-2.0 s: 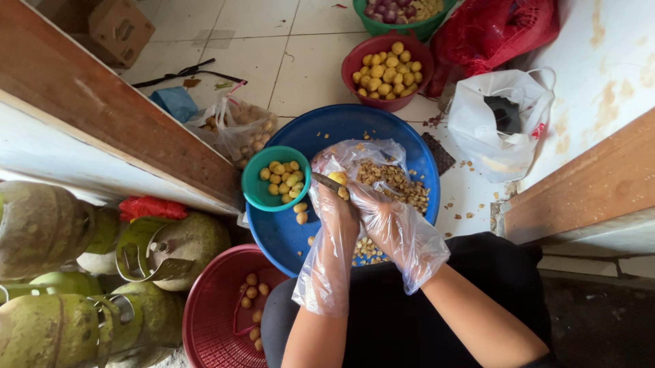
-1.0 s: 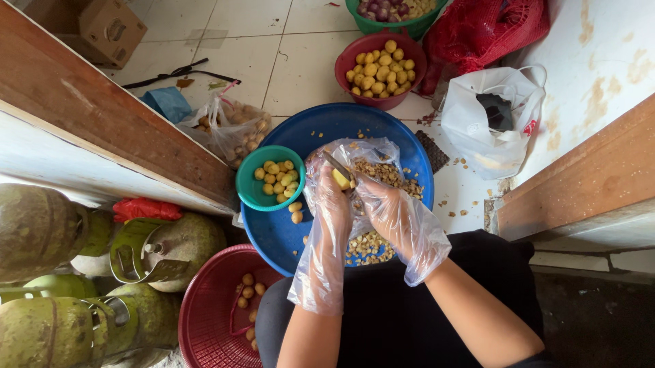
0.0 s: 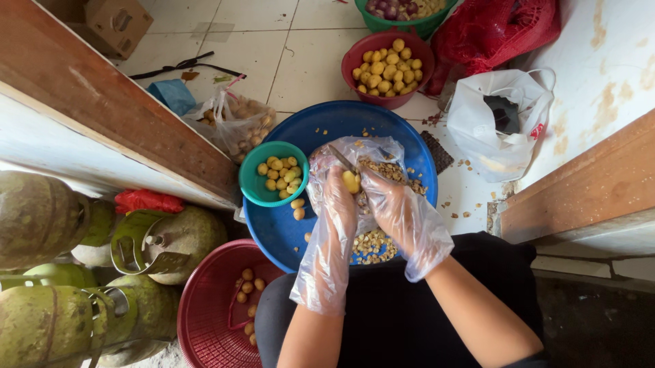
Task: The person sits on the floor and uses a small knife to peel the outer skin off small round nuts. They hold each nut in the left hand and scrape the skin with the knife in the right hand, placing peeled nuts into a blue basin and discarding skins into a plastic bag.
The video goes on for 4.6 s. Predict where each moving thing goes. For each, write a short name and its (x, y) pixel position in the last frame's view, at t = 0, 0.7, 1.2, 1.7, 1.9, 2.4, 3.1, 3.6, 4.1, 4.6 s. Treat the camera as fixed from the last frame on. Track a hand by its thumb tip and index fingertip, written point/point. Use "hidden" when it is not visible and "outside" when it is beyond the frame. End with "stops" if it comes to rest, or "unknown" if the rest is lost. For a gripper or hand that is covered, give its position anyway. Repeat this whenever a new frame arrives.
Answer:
small knife with brown handle: (355, 171) (355, 173) (369, 177) (385, 186) (388, 186) (381, 191) (382, 185) (364, 185) (361, 174) (359, 178)
small round yellow nut: (351, 181) (347, 175) (353, 169) (372, 178) (376, 180) (363, 173) (363, 164) (354, 169) (352, 178) (342, 184)
left hand: (331, 165)/(348, 164) (330, 164)/(348, 158) (332, 161)/(358, 162) (363, 175)/(374, 180) (366, 178)/(377, 176) (347, 171)/(362, 169) (351, 159)/(363, 154) (331, 161)/(356, 156) (330, 172)/(349, 163) (322, 173)/(337, 158)
right hand: (365, 188)/(358, 164) (363, 187)/(361, 178) (375, 174)/(368, 193) (385, 180)/(371, 174) (387, 180)/(374, 175) (380, 185)/(377, 197) (382, 188)/(375, 179) (370, 194)/(364, 174) (365, 182)/(360, 166) (363, 186)/(360, 177)

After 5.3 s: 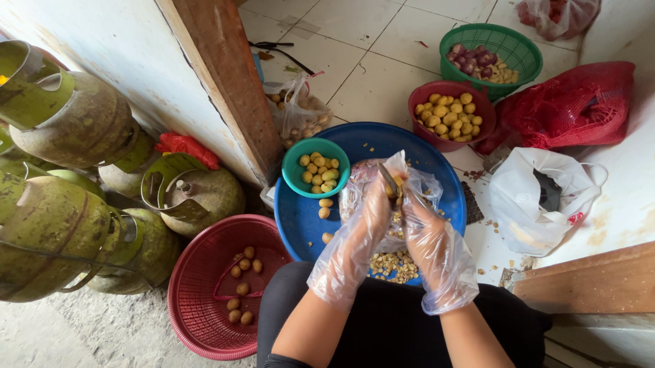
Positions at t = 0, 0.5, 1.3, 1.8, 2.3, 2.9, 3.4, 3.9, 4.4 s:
small knife with brown handle: (398, 194) (395, 197) (408, 191) (412, 194) (397, 196) (398, 196) (400, 197) (403, 196) (406, 193)
small round yellow nut: (395, 183) (392, 182) (401, 192) (403, 194) (396, 182) (392, 183) (395, 184) (399, 186) (399, 189)
left hand: (383, 163)/(405, 175) (387, 174)/(397, 177) (388, 183)/(407, 186) (394, 181)/(412, 189) (384, 171)/(405, 171) (381, 171)/(395, 174) (383, 180)/(399, 179) (390, 176)/(400, 170) (398, 168)/(410, 180)
right hand: (400, 211)/(405, 185) (400, 212)/(399, 188) (410, 203)/(405, 189) (412, 204)/(408, 193) (405, 210)/(404, 191) (405, 210)/(403, 191) (408, 214)/(409, 196) (409, 207)/(408, 186) (412, 208)/(412, 197)

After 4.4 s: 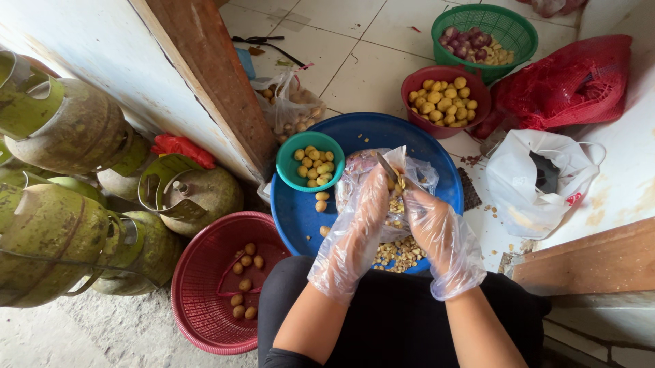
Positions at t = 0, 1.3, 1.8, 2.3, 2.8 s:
left hand: (389, 160)/(403, 171) (380, 165)/(399, 177) (366, 159)/(397, 162) (373, 167)/(393, 173) (368, 169)/(389, 175)

